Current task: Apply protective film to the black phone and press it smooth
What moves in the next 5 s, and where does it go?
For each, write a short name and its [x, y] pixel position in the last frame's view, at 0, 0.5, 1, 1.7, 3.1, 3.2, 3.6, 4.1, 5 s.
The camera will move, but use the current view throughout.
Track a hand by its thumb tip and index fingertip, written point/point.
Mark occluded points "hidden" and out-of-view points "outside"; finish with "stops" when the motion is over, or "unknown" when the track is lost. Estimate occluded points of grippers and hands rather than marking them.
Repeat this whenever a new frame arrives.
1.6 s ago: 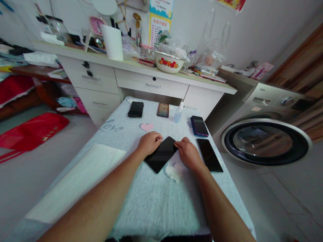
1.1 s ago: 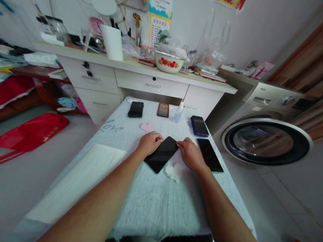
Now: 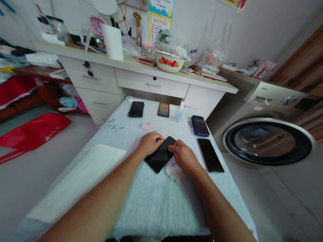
right hand: [173, 150]/[167, 151] [179, 146]/[174, 148] [180, 146]/[177, 149] [182, 146]/[179, 150] [178, 143]/[174, 144] [178, 143]/[175, 145] [177, 141]/[174, 144] [174, 140]/[172, 142] [174, 139]/[171, 141]

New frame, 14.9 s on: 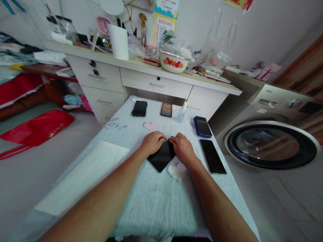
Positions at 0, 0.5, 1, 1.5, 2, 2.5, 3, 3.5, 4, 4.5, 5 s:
right hand: [172, 141]/[168, 141] [166, 146]/[162, 148] [163, 147]/[161, 150] [170, 141]/[167, 141] [173, 137]/[170, 139] [176, 138]/[174, 140] [178, 139]/[177, 143] [175, 140]/[173, 143] [169, 144]/[166, 145] [174, 140]/[171, 143] [175, 139]/[173, 142]

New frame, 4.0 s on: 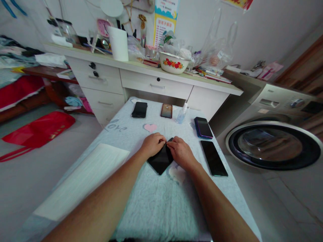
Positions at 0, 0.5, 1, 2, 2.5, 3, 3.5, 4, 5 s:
right hand: [170, 146]/[167, 147] [174, 142]/[172, 144] [175, 141]/[173, 144] [172, 140]/[170, 143] [174, 140]/[172, 142] [171, 140]/[170, 143] [171, 141]/[169, 144] [174, 142]/[173, 145] [169, 143]/[167, 145]

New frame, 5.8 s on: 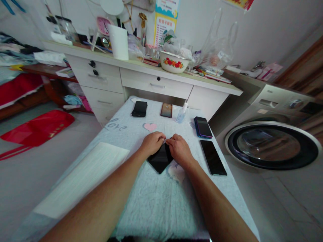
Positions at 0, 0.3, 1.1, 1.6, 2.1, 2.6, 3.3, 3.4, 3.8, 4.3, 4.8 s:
right hand: [169, 143]/[166, 144] [172, 141]/[170, 142] [178, 140]/[177, 144] [175, 141]/[174, 144] [171, 142]/[170, 145] [168, 143]/[166, 145] [171, 142]/[169, 143] [172, 142]/[170, 143] [176, 141]/[174, 144] [179, 141]/[178, 145] [182, 142]/[181, 146]

